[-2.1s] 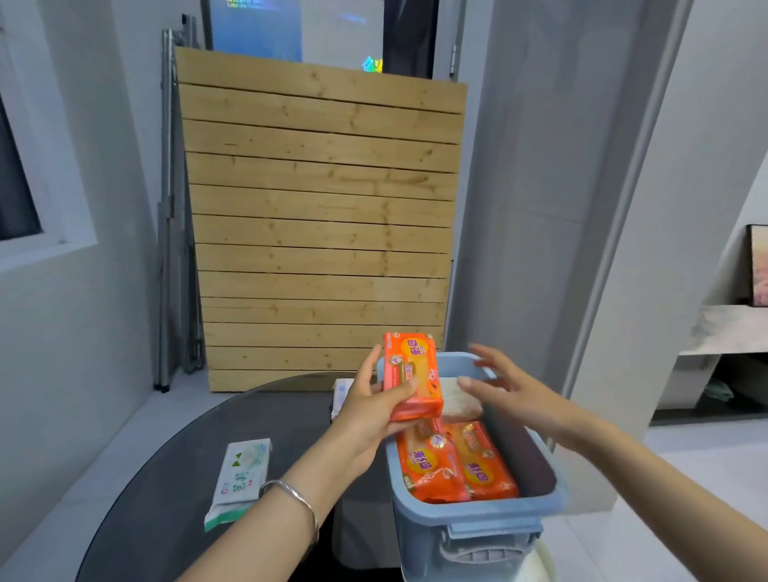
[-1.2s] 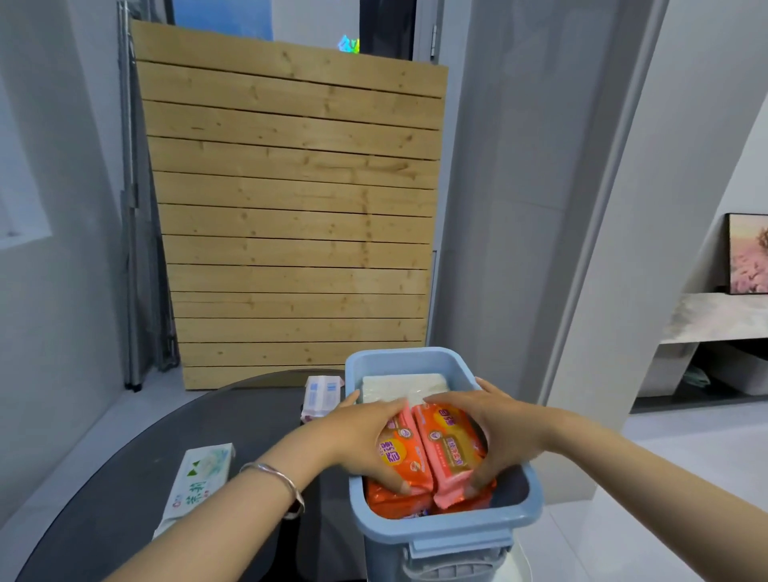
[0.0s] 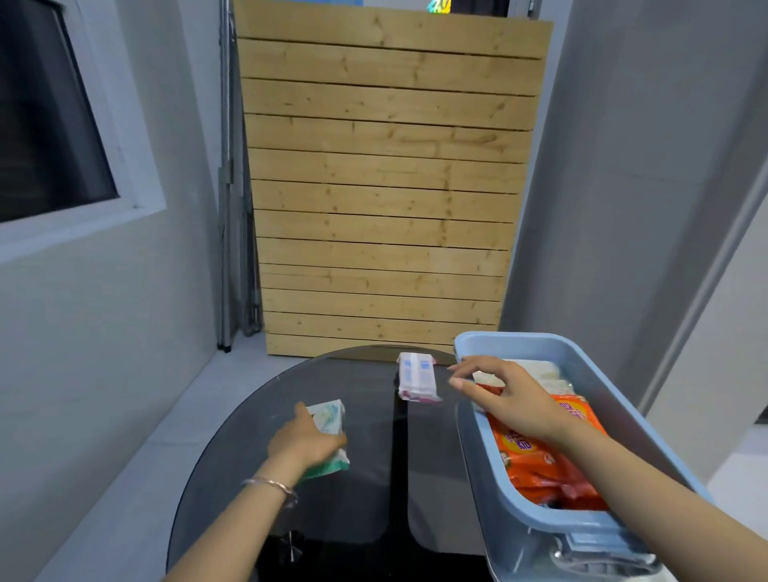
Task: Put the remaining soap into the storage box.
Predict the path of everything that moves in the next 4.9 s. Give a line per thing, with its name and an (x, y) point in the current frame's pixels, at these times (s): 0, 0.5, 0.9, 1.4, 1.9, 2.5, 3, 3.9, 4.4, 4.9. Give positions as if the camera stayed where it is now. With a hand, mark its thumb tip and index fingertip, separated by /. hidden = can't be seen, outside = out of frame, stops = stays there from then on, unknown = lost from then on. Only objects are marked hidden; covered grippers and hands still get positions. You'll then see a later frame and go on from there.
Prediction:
white and green soap pack: (324, 437) (485, 326) (608, 406) (587, 486) stops
pink and white rose soap pack: (416, 376) (416, 376) (416, 376) (416, 376) (427, 378) (422, 377) (429, 314) (517, 361) (367, 362) (367, 362)
blue plastic storage box: (564, 462) (564, 462) (564, 462) (564, 462) (564, 462) (564, 462) (564, 462) (564, 462) (557, 451) (552, 445)
left hand: (345, 436)/(303, 403) (516, 312)/(472, 310) (581, 401)/(563, 391) (563, 484)/(557, 457) (439, 362)/(437, 355) (440, 385)/(405, 355) (419, 302)/(435, 305) (496, 344)/(484, 329) (494, 365)/(488, 362) (475, 350)/(497, 370)
right hand: (452, 382)/(451, 389) (498, 359)/(480, 320) (650, 424)/(619, 383) (619, 493)/(592, 467) (511, 355)/(498, 342) (502, 342)/(501, 324) (504, 323)/(500, 297) (522, 349)/(544, 364) unknown

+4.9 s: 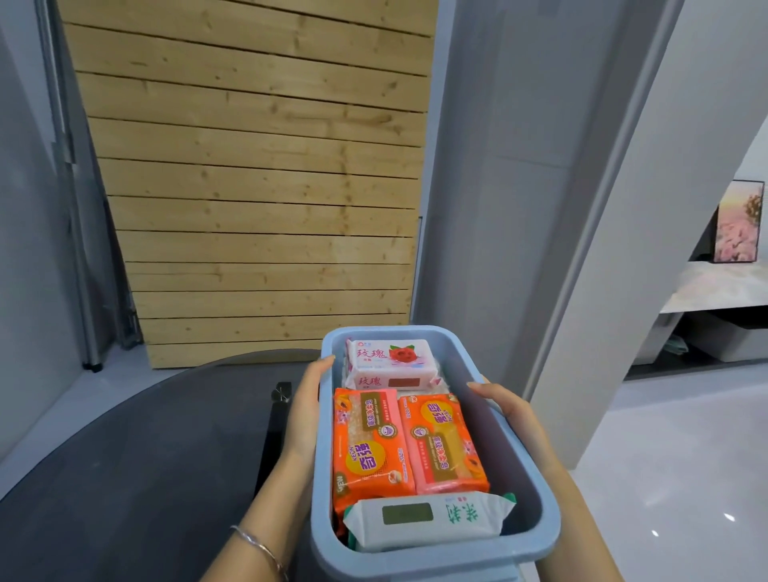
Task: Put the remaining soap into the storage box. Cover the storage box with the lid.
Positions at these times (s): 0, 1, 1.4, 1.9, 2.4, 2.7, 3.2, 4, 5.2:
blue plastic storage box: (422, 456) (165, 500) (131, 555) (131, 555) (131, 555) (131, 555) (131, 555) (131, 555) (257, 492)
white lid with grey handle: outside outside outside (419, 509) (476, 473) (373, 389) (92, 388) (162, 483) (265, 401)
left hand: (333, 358)/(354, 381) (105, 393)/(130, 416) (61, 346)/(116, 357) (266, 329)/(309, 342) (349, 330)/(368, 332) (379, 175)/(408, 226) (74, 262)/(121, 254) (118, 416)/(141, 427) (168, 390)/(164, 414)
right hand: (459, 390)/(439, 376) (196, 391)/(243, 392) (296, 392)/(282, 398) (471, 505)/(469, 517) (530, 408)/(506, 401) (393, 326)/(383, 263) (315, 307)/(326, 277) (275, 421)/(254, 432) (372, 422)/(374, 412)

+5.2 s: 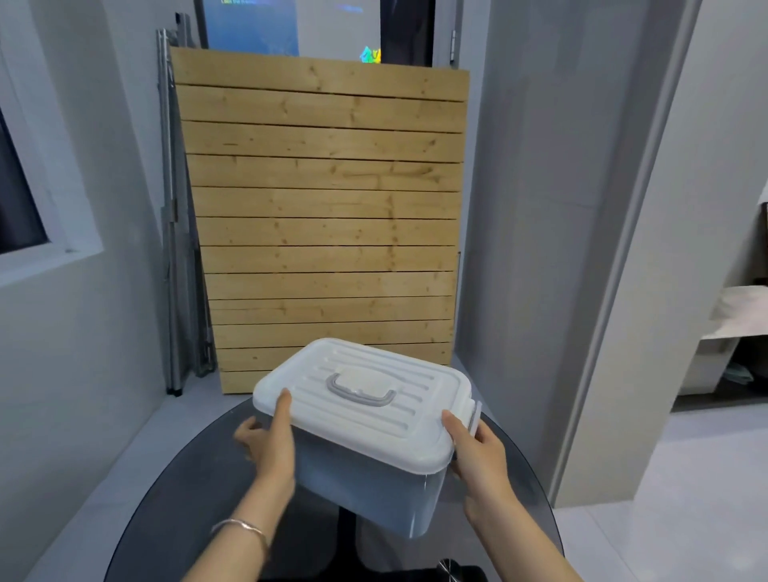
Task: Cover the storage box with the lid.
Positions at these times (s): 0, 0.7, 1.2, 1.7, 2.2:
blue plastic storage box: (364, 462) (342, 452) (345, 452) (342, 451) (337, 461)
white lid with grey handle: (364, 396) (344, 390) (345, 390) (344, 389) (338, 394)
left hand: (286, 391)/(277, 412) (262, 409)/(269, 405) (252, 390)/(252, 387) (245, 384)/(256, 390) (286, 390)/(279, 359)
right hand: (443, 417)/(443, 410) (432, 383)/(433, 373) (427, 378)/(434, 368) (429, 375)/(440, 363) (379, 432)/(389, 378)

